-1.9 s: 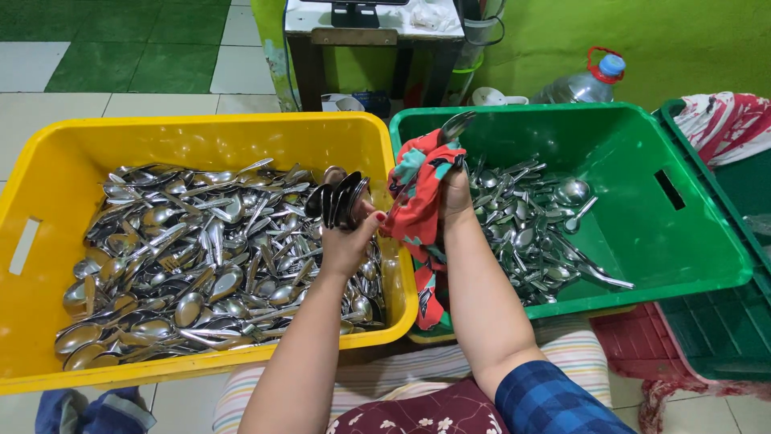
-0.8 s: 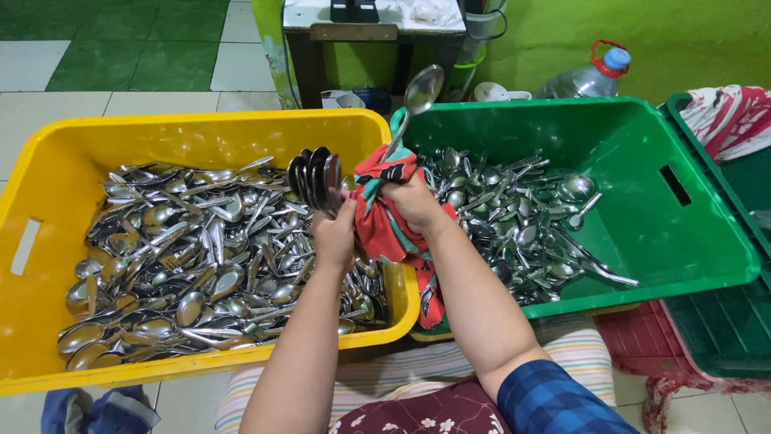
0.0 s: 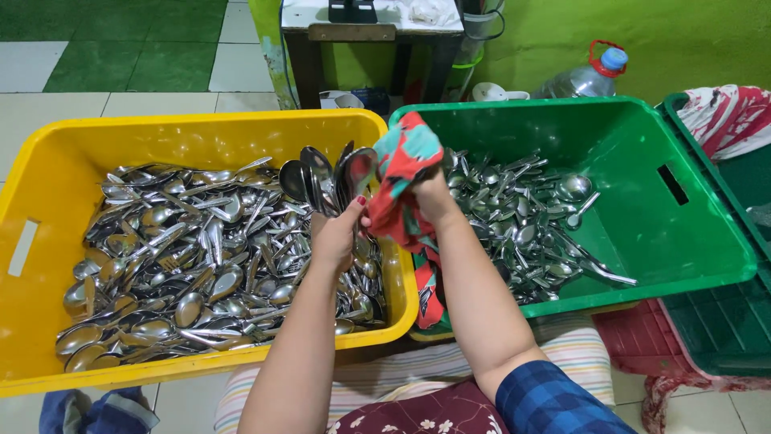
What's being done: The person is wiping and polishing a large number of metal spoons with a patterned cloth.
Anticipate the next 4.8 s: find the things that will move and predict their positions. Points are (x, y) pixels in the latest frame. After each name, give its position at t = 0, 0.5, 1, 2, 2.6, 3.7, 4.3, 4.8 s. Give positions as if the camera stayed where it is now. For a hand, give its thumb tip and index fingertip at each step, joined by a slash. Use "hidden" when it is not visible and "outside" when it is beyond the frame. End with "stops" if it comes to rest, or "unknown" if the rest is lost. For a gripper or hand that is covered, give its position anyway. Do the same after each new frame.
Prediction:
red and teal patterned cloth: (400, 181) (385, 198) (391, 199) (407, 191) (397, 193) (400, 194) (382, 210) (386, 203)
bunch of metal spoons: (320, 186) (327, 187) (343, 192) (344, 189) (354, 192) (345, 191) (335, 189) (323, 186)
metal spoon: (359, 178) (374, 164) (391, 147) hidden hidden (421, 132) (398, 136) (417, 125)
left hand: (366, 199)/(369, 212) (388, 201)/(379, 202) (372, 202)/(377, 207) (378, 206)/(376, 214) (376, 216)/(376, 223) (387, 204)/(377, 206) (367, 211)/(371, 208) (353, 207)/(360, 204)
right hand: (402, 166)/(406, 152) (377, 194)/(369, 179) (380, 176)/(378, 168) (403, 160)/(410, 144) (407, 166)/(399, 159) (401, 158)/(396, 154) (363, 200)/(368, 188) (377, 175)/(372, 165)

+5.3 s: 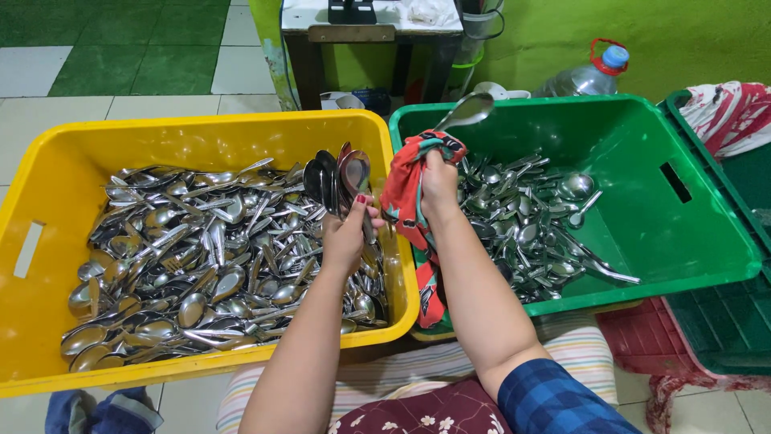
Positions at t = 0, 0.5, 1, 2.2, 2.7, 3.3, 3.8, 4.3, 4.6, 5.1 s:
red and teal patterned cloth: (408, 189) (414, 178) (385, 195) (402, 186) (410, 188) (400, 189) (383, 206) (394, 194) (394, 195) (378, 207)
bunch of metal spoons: (335, 186) (325, 187) (338, 186) (350, 191) (354, 194) (364, 195) (344, 192) (337, 192) (333, 190) (327, 188)
metal spoon: (357, 183) (358, 183) hidden hidden hidden hidden (382, 145) (418, 130) (417, 130) (406, 134)
left hand: (364, 197)/(373, 203) (366, 200)/(366, 206) (367, 218)/(366, 216) (383, 212)/(385, 227) (382, 210)/(384, 211) (374, 221)/(376, 220) (360, 217)/(368, 213) (379, 198)/(373, 202) (376, 190)/(366, 197) (362, 212)/(363, 218)
right hand: (422, 148)/(419, 145) (424, 145)/(421, 141) (379, 184)/(377, 156) (393, 157)/(410, 136) (415, 157)/(410, 155) (406, 165)/(391, 169) (368, 182)/(357, 169) (393, 162)/(388, 156) (390, 162)/(388, 157) (369, 191)/(364, 182)

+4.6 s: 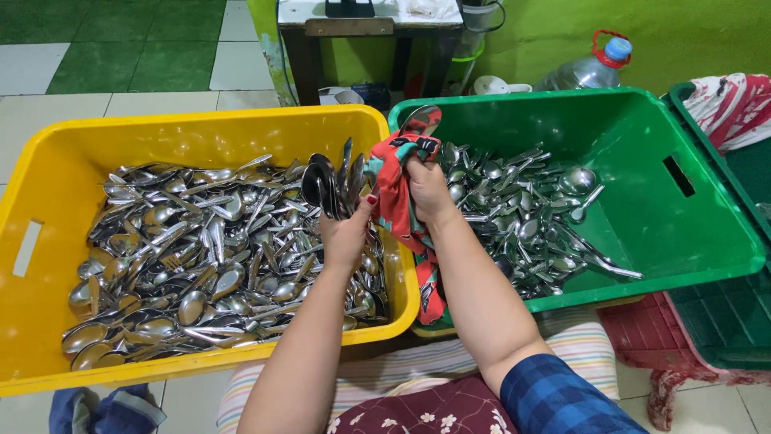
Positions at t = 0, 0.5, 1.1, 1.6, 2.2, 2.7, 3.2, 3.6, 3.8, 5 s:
red and teal patterned cloth: (395, 190) (379, 202) (396, 193) (412, 180) (382, 194) (389, 188) (397, 179) (414, 175) (415, 178) (389, 198)
bunch of metal spoons: (334, 186) (327, 184) (325, 183) (324, 185) (336, 183) (349, 188) (352, 187) (357, 188) (360, 187) (348, 189)
metal spoon: (418, 124) (407, 128) (435, 106) hidden hidden hidden hidden hidden hidden hidden
metal spoon: hidden hidden hidden (355, 179) (371, 160) (386, 139) hidden hidden hidden (383, 141)
left hand: (377, 185)/(366, 192) (363, 208)/(364, 214) (354, 192)/(368, 191) (365, 198)/(365, 201) (371, 226)/(369, 231) (374, 212)/(379, 212) (374, 209)/(380, 216) (380, 216)/(383, 224) (382, 210)/(381, 220) (364, 214)/(364, 206)
right hand: (390, 157)/(389, 152) (370, 187)/(365, 177) (391, 159)/(395, 149) (429, 142)/(431, 139) (381, 185)/(376, 172) (374, 176)/(372, 165) (390, 164)/(393, 147) (412, 147)/(437, 122) (420, 149)/(421, 144) (382, 171)/(369, 160)

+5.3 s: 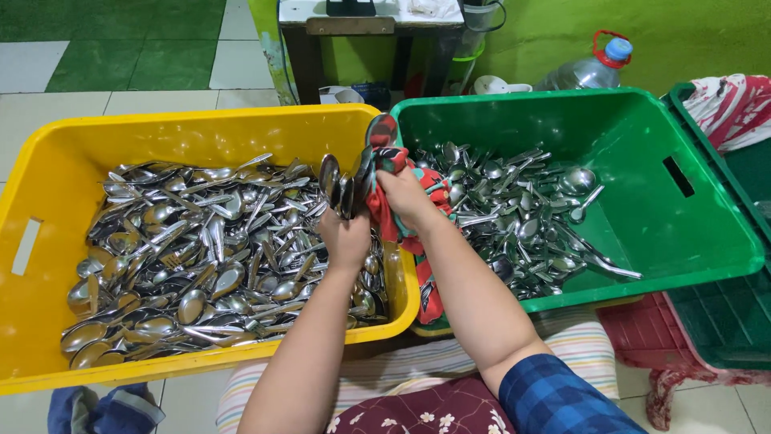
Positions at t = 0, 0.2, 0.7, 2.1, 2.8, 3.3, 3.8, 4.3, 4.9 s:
red and teal patterned cloth: (389, 203) (392, 187) (378, 203) (420, 169) (389, 190) (385, 195) (406, 181) (395, 184) (379, 198)
bunch of metal spoons: (345, 188) (337, 185) (323, 185) (313, 183) (349, 184) (335, 183) (347, 186) (339, 193) (329, 189)
metal spoon: (379, 134) (409, 122) (400, 128) hidden hidden hidden hidden hidden hidden
metal spoon: hidden hidden hidden (356, 174) (392, 144) (383, 146) hidden hidden (382, 141)
left hand: (365, 209)/(365, 203) (373, 196)/(370, 209) (364, 193)/(362, 211) (355, 192)/(356, 198) (373, 207)/(379, 208) (371, 210)/(377, 213) (376, 209)/(382, 208) (368, 202)/(376, 204) (355, 199)/(361, 200)
right hand: (371, 178)/(362, 162) (391, 166)/(383, 153) (361, 190)/(360, 182) (430, 143)/(428, 141) (383, 171)/(395, 167) (371, 182)/(371, 170) (408, 159)/(410, 138) (401, 162)/(392, 166) (374, 175)/(365, 175)

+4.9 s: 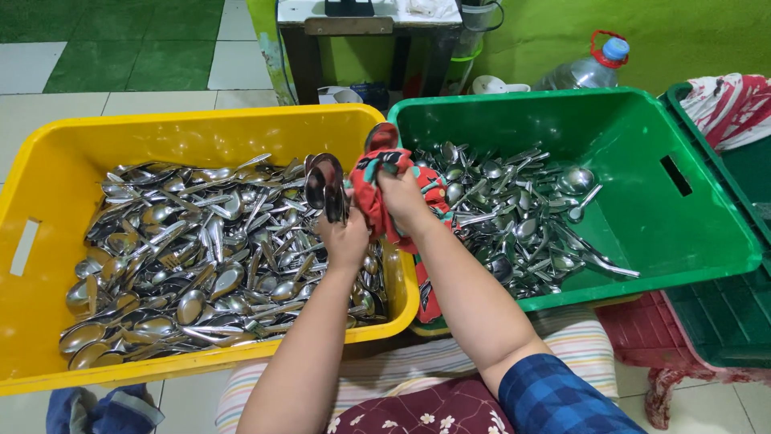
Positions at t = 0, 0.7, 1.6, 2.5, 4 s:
red and teal patterned cloth: (378, 197) (388, 188) (389, 192) (390, 185) (386, 187)
bunch of metal spoons: (328, 188) (332, 189) (324, 181) (337, 179) (341, 180)
metal spoon: (381, 140) (409, 124) (435, 114) hidden hidden
left hand: (354, 198)/(360, 199) (371, 191)/(370, 202) (354, 203)/(358, 201) (380, 195)/(374, 219) (367, 199)/(379, 217)
right hand: (373, 174)/(364, 174) (389, 156)/(390, 154) (398, 163)/(393, 155) (392, 162)/(393, 151) (378, 184)/(376, 162)

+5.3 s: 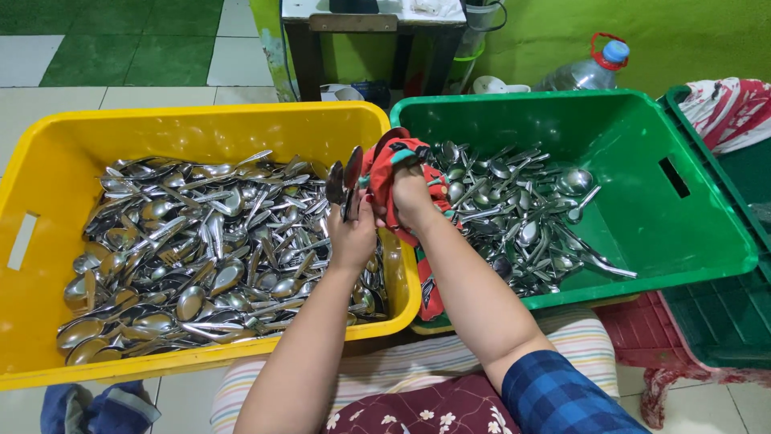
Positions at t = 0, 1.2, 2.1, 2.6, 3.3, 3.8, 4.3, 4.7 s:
red and teal patterned cloth: (388, 184) (375, 201) (405, 176) (398, 179) (401, 179) (412, 179) (385, 194) (386, 188)
bunch of metal spoons: (345, 184) (315, 187) (333, 184) (345, 186) (347, 185) (352, 188) (341, 188) (331, 184)
metal spoon: hidden hidden (368, 181) hidden hidden hidden (384, 137) (401, 123)
left hand: (364, 195)/(371, 192) (364, 192)/(350, 191) (372, 202)/(378, 207) (383, 204)/(384, 238) (381, 208)/(386, 234) (382, 209)/(388, 226) (368, 198)/(374, 213) (362, 199)/(372, 226)
right hand: (395, 157)/(387, 171) (359, 186)/(356, 169) (385, 178)/(391, 162) (397, 163)/(393, 152) (394, 159)/(404, 141) (423, 148)/(424, 137) (371, 178)/(375, 156) (385, 181)/(380, 154)

